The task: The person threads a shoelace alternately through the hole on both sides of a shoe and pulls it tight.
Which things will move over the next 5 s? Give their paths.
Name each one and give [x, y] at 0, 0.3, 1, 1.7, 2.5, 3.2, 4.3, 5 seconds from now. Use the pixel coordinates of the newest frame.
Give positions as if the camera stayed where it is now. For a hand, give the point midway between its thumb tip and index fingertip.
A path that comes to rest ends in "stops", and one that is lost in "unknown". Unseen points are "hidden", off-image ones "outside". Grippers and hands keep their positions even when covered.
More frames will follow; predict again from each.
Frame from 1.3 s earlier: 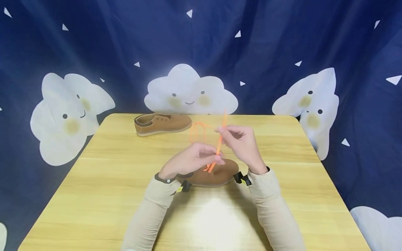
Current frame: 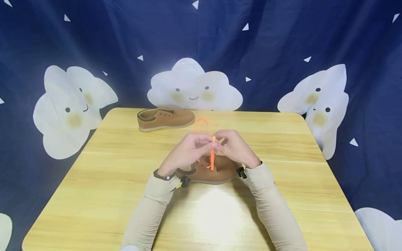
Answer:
left hand: [217, 147] [213, 144] [202, 158] [206, 161] [204, 161] [203, 174] [198, 181] [196, 184]
right hand: [209, 145] [211, 139] [209, 145] [206, 151] [223, 171] stops

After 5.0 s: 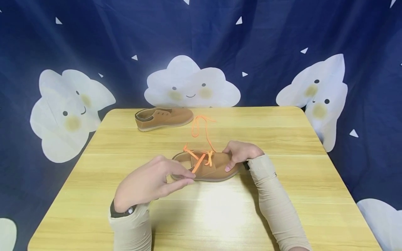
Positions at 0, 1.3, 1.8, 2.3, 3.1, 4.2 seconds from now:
left hand: [192, 183] [195, 162] [196, 167] [196, 167] [192, 167] [194, 170]
right hand: [222, 168] [202, 145] [206, 146] [206, 158] [204, 164] [221, 164]

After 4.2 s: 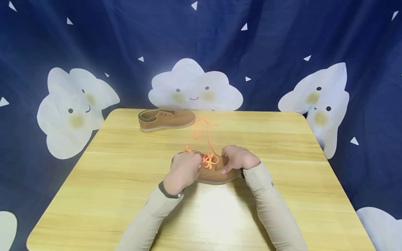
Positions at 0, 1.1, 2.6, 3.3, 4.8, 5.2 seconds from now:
left hand: [195, 171] [171, 206] [182, 134] [198, 139] [199, 152] [199, 153]
right hand: [222, 166] [223, 166] [222, 165] [198, 148] [205, 160] [204, 161]

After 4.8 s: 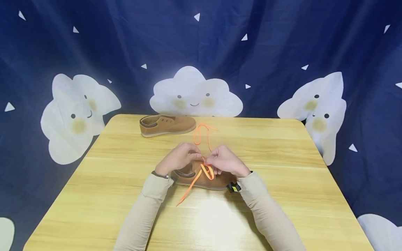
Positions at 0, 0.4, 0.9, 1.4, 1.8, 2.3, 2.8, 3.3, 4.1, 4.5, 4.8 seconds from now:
orange shoelace: [205, 170] [205, 170] [204, 170] [203, 170] [203, 169] [205, 166] stops
left hand: [200, 157] [200, 158] [200, 158] [199, 158] [199, 154] [202, 151] [200, 145] [196, 128] [176, 126] [194, 143] [200, 155]
right hand: [206, 166] [205, 167] [205, 167] [204, 167] [206, 165] [221, 169] [221, 172] stops

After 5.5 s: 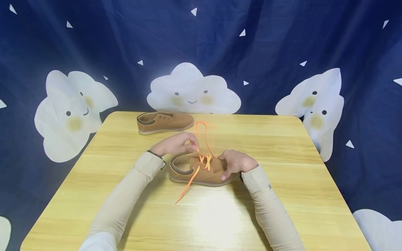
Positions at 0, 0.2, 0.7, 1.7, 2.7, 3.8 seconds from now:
brown leather shoe: [202, 171] [203, 171] [203, 172] [202, 171] [231, 151] [265, 152]
left hand: [196, 150] [193, 150] [180, 145] [174, 173] [206, 150] [242, 152]
right hand: [219, 169] [219, 169] [218, 169] [230, 168] [259, 151] [290, 153]

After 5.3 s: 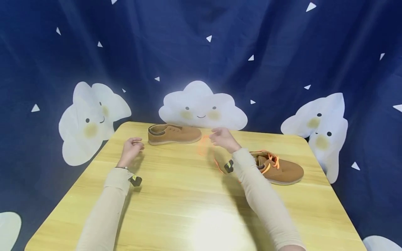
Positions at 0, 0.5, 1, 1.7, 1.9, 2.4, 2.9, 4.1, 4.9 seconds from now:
brown leather shoe: [175, 135] [174, 135] [175, 135] [178, 138] [182, 139] [198, 161] [209, 184] [210, 188] [209, 188]
left hand: [140, 142] [144, 142] [147, 142] [152, 141] [155, 143] [169, 163] [181, 186] [183, 190] [183, 191]
right hand: [210, 134] [198, 135] [199, 134] [198, 140] [204, 144] [222, 167] [236, 189] [212, 140] [207, 154]

